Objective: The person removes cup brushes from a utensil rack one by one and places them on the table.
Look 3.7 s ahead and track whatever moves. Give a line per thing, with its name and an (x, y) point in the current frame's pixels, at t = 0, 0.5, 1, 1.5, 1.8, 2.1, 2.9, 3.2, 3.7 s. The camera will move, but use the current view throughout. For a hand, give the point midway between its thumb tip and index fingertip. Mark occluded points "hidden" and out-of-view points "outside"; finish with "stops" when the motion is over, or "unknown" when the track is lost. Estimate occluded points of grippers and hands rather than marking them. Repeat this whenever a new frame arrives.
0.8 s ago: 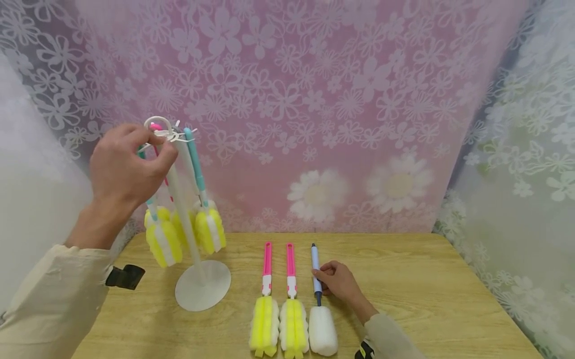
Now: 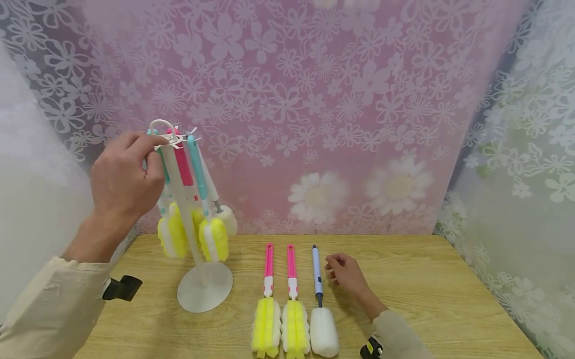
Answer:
teal-handled yellow sponge brush: (204, 198) (204, 198) (204, 198) (204, 198) (198, 199) (199, 198) (218, 194) (253, 197) (320, 203)
left hand: (164, 147) (177, 151) stops
right hand: (334, 257) (320, 250) (279, 231) (223, 200) (202, 195) (202, 195) (225, 189) (262, 188) (330, 193)

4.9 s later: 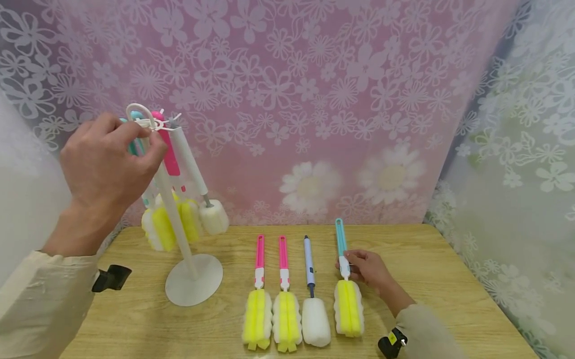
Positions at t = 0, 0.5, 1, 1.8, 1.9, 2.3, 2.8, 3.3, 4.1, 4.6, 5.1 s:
teal-handled yellow sponge brush: (345, 275) (340, 286) (341, 288) stops
left hand: (153, 134) (153, 135) (154, 134) (153, 136) (154, 137) (153, 137) (152, 136) (149, 141) (142, 143) stops
right hand: (351, 254) (345, 263) (345, 264) (345, 266) (346, 266) (347, 268) (354, 267) (356, 249) (315, 221) (282, 217) (257, 210)

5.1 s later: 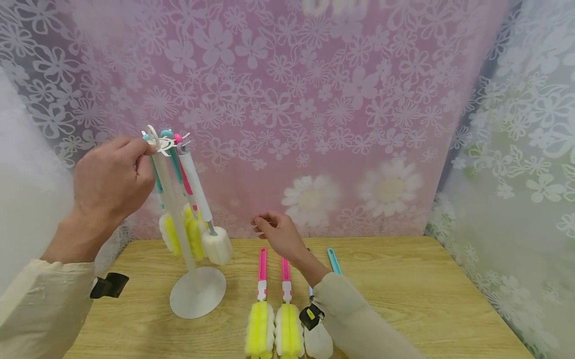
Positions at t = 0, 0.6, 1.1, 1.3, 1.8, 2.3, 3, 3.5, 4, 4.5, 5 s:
white-handled white sponge brush: (202, 203) (202, 203) (192, 201) (193, 202) (204, 202) (250, 192) (350, 185) (383, 226) (380, 269) (374, 288) (375, 297)
left hand: (154, 155) (169, 156) (167, 153) stops
right hand: (260, 220) (219, 202) (201, 202) (201, 203) (211, 197) (254, 187) (355, 178) (387, 212) (382, 248) (375, 268) (373, 278)

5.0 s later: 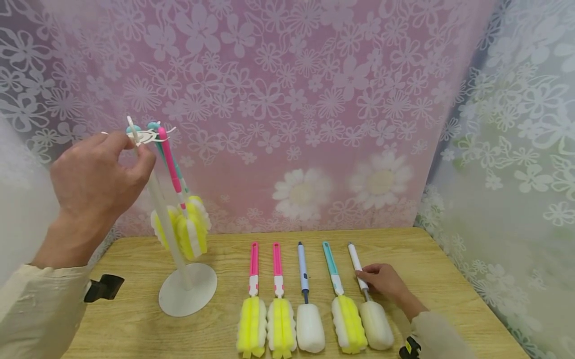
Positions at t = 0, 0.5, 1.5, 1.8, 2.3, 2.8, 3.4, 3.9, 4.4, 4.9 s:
left hand: (144, 147) (144, 149) (144, 145) (143, 147) (140, 151) (136, 150) (142, 144) (150, 149) stops
right hand: (364, 271) (365, 271) (365, 271) (366, 270) (374, 262) (344, 232) (283, 215) (264, 213) (222, 208) (185, 196)

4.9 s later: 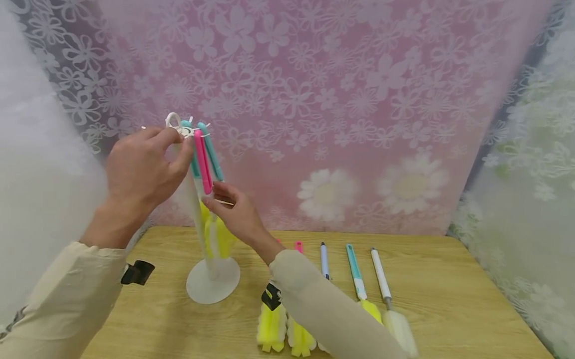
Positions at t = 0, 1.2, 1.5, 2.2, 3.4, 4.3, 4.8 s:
pink-handled yellow sponge brush: (208, 194) (248, 185) (303, 178) (418, 207) (422, 292) (420, 303) (416, 302)
right hand: (216, 191) (251, 184) (306, 176) (423, 198) (421, 269) (415, 284) (411, 286)

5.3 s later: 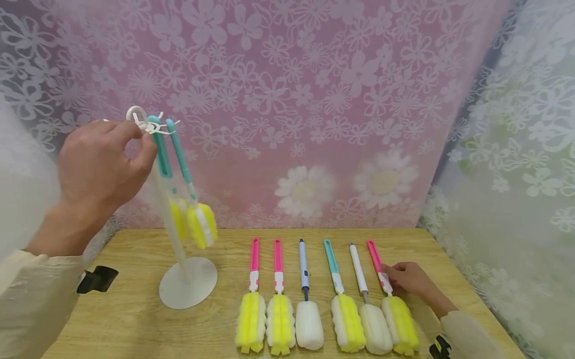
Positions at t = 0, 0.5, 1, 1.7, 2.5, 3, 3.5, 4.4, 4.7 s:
teal-handled yellow sponge brush: (190, 185) (190, 185) (190, 185) (190, 185) (190, 185) (182, 194) (184, 193) (292, 168) (351, 168)
left hand: (151, 137) (142, 139) (138, 137) (153, 138) stops
right hand: (390, 271) (385, 239) (359, 224) (312, 218) (213, 203) (192, 203) (193, 200) (296, 172) (355, 171)

